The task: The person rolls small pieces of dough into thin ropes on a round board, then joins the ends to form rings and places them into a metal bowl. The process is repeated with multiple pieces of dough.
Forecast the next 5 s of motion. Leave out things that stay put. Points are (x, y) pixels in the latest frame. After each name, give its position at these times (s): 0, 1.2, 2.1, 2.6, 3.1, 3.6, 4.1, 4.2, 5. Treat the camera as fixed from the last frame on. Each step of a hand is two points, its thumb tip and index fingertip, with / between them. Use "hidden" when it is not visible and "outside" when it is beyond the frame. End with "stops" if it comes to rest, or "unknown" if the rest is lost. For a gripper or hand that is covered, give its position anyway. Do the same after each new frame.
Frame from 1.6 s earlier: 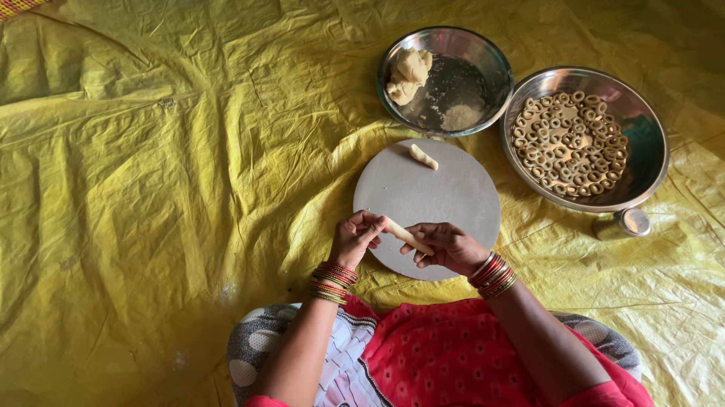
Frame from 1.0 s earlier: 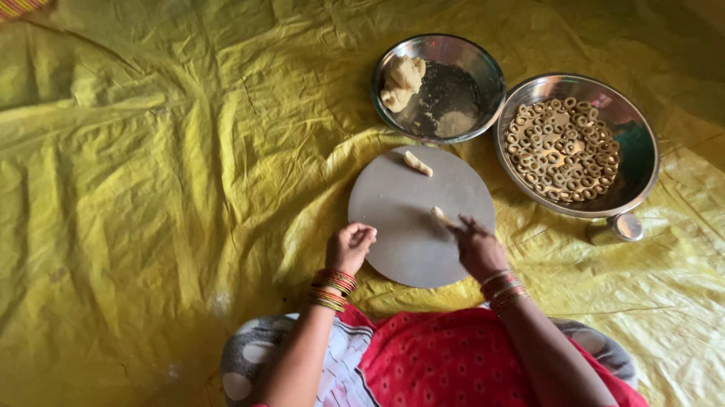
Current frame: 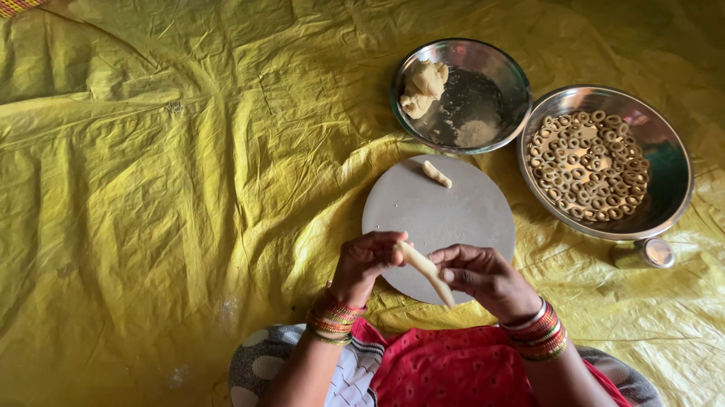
thin rolled dough rope: (426, 270) (433, 255) (423, 276) (420, 279) (431, 253) (442, 263) (434, 270) (435, 270) (455, 247)
left hand: (398, 257)/(403, 238) (405, 256)/(404, 243) (371, 265)/(373, 252) (366, 239)/(372, 224) (374, 243)/(378, 232) (421, 268)/(432, 245) (419, 268)/(432, 261) (418, 268)/(426, 261) (414, 272)/(409, 226)
right hand: (447, 274)/(432, 265) (446, 269)/(438, 254) (377, 266)/(405, 225) (374, 262)/(396, 222) (411, 209)/(434, 181) (446, 270)/(449, 260) (443, 275)/(438, 274) (443, 275)/(438, 272) (425, 266)/(423, 241)

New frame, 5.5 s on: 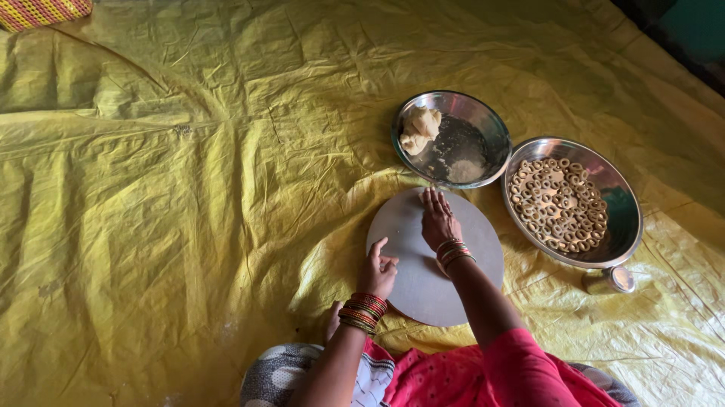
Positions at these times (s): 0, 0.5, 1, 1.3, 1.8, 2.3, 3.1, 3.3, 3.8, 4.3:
left hand: (390, 263)/(384, 239) (387, 263)/(386, 242) (376, 258)/(370, 237) (369, 253)/(362, 231) (366, 246)/(362, 230) (369, 247)/(363, 230) (374, 247)/(365, 232) (377, 246)/(367, 232) (382, 250)/(373, 234) (396, 275)/(387, 249)
right hand: (426, 213)/(425, 186) (430, 235)/(453, 205) (425, 246)/(452, 216) (416, 248)/(450, 219) (422, 250)/(453, 222) (411, 254)/(440, 228) (451, 230)/(486, 217) (392, 259)/(420, 233) (421, 248)/(451, 224) (448, 230)/(480, 219)

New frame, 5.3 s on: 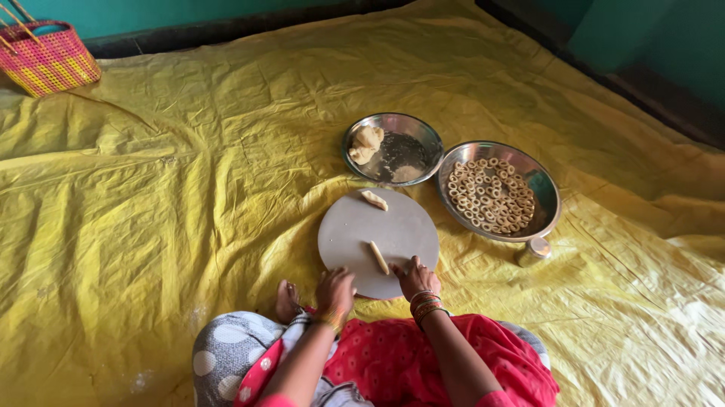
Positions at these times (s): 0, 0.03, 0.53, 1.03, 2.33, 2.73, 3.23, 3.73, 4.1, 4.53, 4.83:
thin rolled dough rope: (379, 258) (379, 258) (379, 258) (379, 258) (379, 258) hidden hidden hidden (389, 267) (380, 274) hidden
left hand: (350, 278)/(350, 273) (350, 282)/(350, 276) (167, 337)/(157, 316) outside (361, 268)/(369, 257) (357, 263)/(356, 257) (361, 267)/(353, 261) (357, 265)/(351, 261) (348, 241)/(349, 235) (340, 226)/(334, 211) (340, 224)/(330, 209)
right hand: (391, 264)/(413, 263) (391, 267)/(414, 265) (385, 295)/(410, 260) (391, 296)/(404, 259) (395, 272)/(402, 269) (367, 261)/(384, 231) (366, 267)/(385, 236) (366, 266)/(386, 236) (390, 252)/(414, 230) (384, 247)/(408, 226) (362, 257)/(380, 228)

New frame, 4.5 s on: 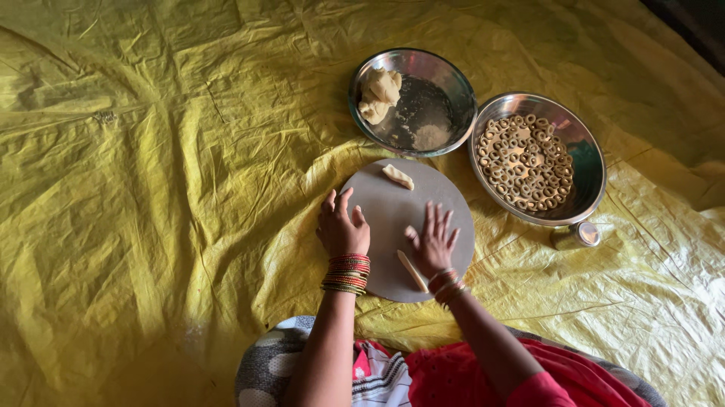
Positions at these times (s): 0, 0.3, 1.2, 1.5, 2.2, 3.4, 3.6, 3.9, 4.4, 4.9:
thin rolled dough rope: (412, 271) hidden hidden hidden hidden (416, 241) (410, 249) (399, 263) (399, 250) (399, 250)
right hand: (405, 228)/(432, 202) (378, 240)/(400, 205) (382, 239)/(407, 204) (391, 226)/(417, 191) (401, 246)/(430, 213) (412, 219)/(444, 194) (381, 251)/(405, 220) (394, 223)/(428, 196) (384, 216)/(415, 187) (382, 216)/(412, 184)

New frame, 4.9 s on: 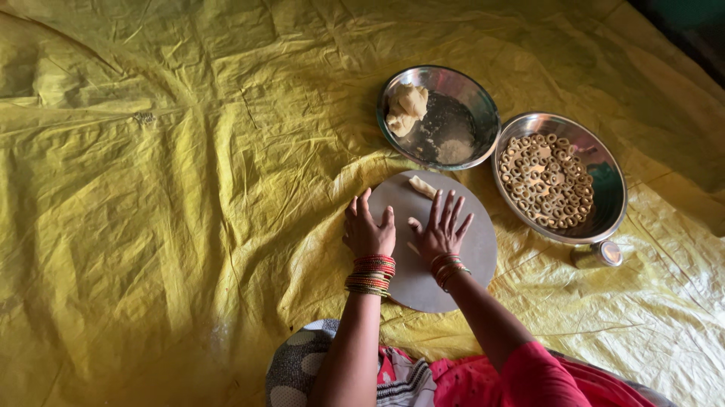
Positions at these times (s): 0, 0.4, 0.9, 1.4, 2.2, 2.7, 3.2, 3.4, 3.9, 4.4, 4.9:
thin rolled dough rope: (424, 256) (425, 257) (426, 259) (428, 260) (421, 270) (417, 277) (413, 279) (433, 256) (427, 263) (424, 266) (414, 277)
right hand: (404, 222)/(434, 192) (388, 251)/(413, 213) (384, 258)/(408, 220) (417, 241)/(446, 213) (397, 280)/(424, 242) (400, 273)/(429, 236) (395, 288)/(409, 248) (424, 246)/(454, 219) (422, 259)/(446, 228) (426, 261)/(447, 227) (404, 276)/(427, 237)

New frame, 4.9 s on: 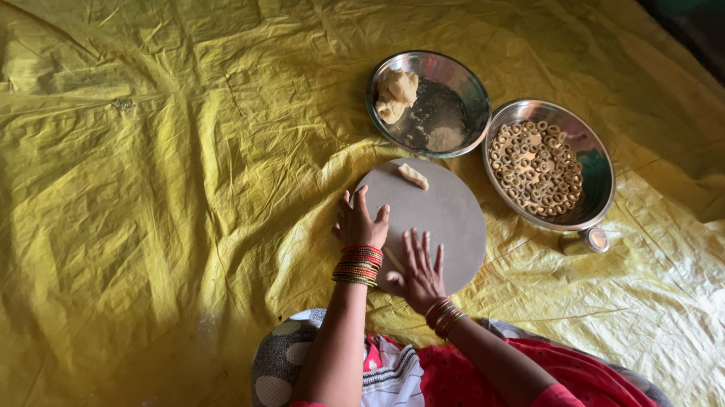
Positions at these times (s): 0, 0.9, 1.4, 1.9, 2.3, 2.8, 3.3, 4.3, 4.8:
thin rolled dough rope: (402, 269) (403, 268) (417, 260) (415, 250) (416, 249) (419, 249) hidden hidden (432, 242)
left hand: (386, 208)/(362, 186) (386, 208)/(359, 184) (387, 208)/(359, 186) (386, 207)/(358, 185) (360, 190)/(328, 172) (359, 189)/(327, 172) (361, 188)/(331, 172) (367, 194)/(333, 177) (368, 195)/(334, 178)
right hand: (392, 268)/(415, 229) (392, 267)/(416, 227) (410, 215)/(438, 188) (391, 234)/(410, 200) (386, 233)/(410, 197) (399, 197)/(427, 162) (364, 238)/(366, 200) (407, 211)/(439, 185) (389, 249)/(429, 222)

